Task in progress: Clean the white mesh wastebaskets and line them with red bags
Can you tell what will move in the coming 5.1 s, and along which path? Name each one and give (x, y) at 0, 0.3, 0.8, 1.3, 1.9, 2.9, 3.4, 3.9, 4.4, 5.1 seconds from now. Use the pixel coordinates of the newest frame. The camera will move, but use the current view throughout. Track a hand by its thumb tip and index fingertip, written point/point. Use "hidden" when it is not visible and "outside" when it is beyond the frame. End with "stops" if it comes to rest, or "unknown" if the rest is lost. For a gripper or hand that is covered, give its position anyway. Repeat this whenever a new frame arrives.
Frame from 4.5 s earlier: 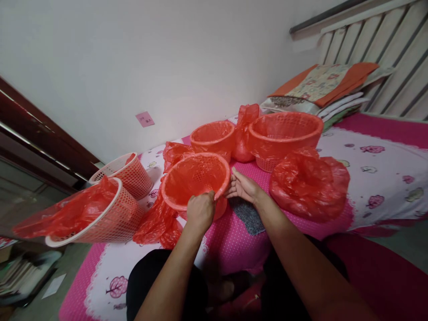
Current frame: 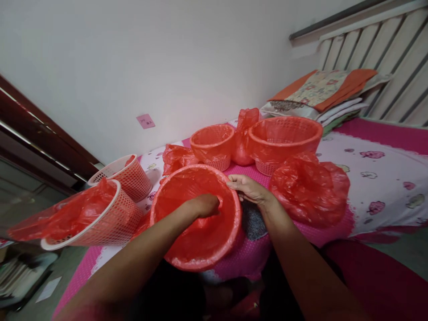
pink mesh wastebasket lined with a red bag: (197, 217) (197, 220) (199, 219) (202, 215) (202, 226) (203, 228) (204, 217) (204, 205) (205, 200) (203, 199)
left hand: (221, 211)/(217, 211) (179, 174)/(178, 172) (123, 209)/(145, 198) (145, 199)/(153, 192) (204, 177)/(209, 166) (210, 180)/(207, 176) (169, 169)/(169, 163) (161, 219)/(166, 220) (162, 207)/(167, 211) (179, 222)/(181, 229)
right hand: (225, 185)/(229, 188) (226, 186)/(231, 189) (226, 187)/(231, 189) (229, 186)/(235, 188) (228, 190)/(232, 192) (220, 181)/(227, 182) (227, 178)/(232, 179) (229, 178)/(234, 179) stops

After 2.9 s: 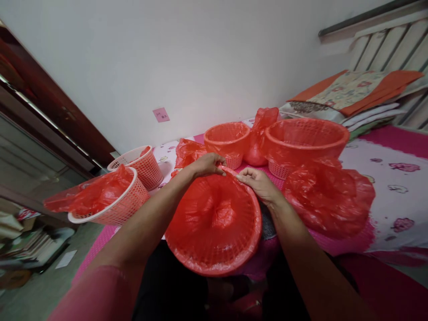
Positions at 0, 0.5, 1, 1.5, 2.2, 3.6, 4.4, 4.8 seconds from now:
pink mesh wastebasket lined with a red bag: (213, 220) (215, 210) (216, 198) (216, 194) (215, 193) stops
left hand: (224, 175)/(220, 171) (187, 160)/(187, 154) (176, 206)/(178, 208) (177, 196)/(179, 200) (192, 211)/(192, 218) (195, 225)/(196, 229) (204, 221)/(205, 211) (149, 202)/(156, 192)
right hand: (236, 177)/(241, 179) (242, 174)/(246, 176) (244, 175)/(248, 176) (246, 176)/(247, 176) (246, 175)/(248, 177) (209, 223)/(200, 209) (208, 218)/(202, 216) (262, 185)/(266, 173)

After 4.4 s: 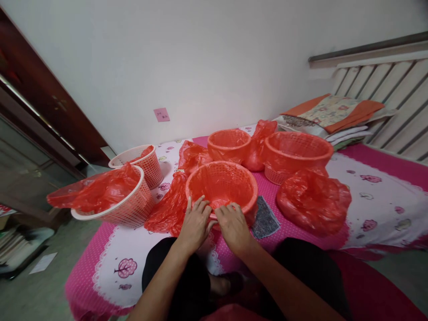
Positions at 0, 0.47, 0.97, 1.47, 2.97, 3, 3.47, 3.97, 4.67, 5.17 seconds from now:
pink mesh wastebasket lined with a red bag: (221, 193) (221, 195) (222, 196) (221, 194) (221, 194) (221, 194) (220, 195) (221, 202) (222, 197) (221, 195)
left hand: (213, 219)/(215, 210) (164, 200)/(166, 191) (197, 194)/(197, 188) (188, 201)/(181, 191) (181, 182)/(178, 177) (182, 179)/(179, 175) (209, 163)/(205, 159) unknown
right hand: (218, 216)/(213, 214) (269, 188)/(270, 178) unknown

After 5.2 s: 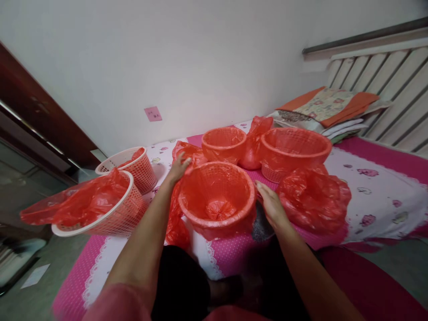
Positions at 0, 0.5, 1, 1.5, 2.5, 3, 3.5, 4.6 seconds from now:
pink mesh wastebasket lined with a red bag: (217, 198) (217, 198) (216, 199) (217, 200) (212, 201) (211, 201) (213, 198) (254, 164)
left hand: (189, 160)/(185, 157) (182, 214)/(174, 198) (195, 215)/(188, 202) (201, 236)/(200, 232) (198, 225)/(195, 226) unknown

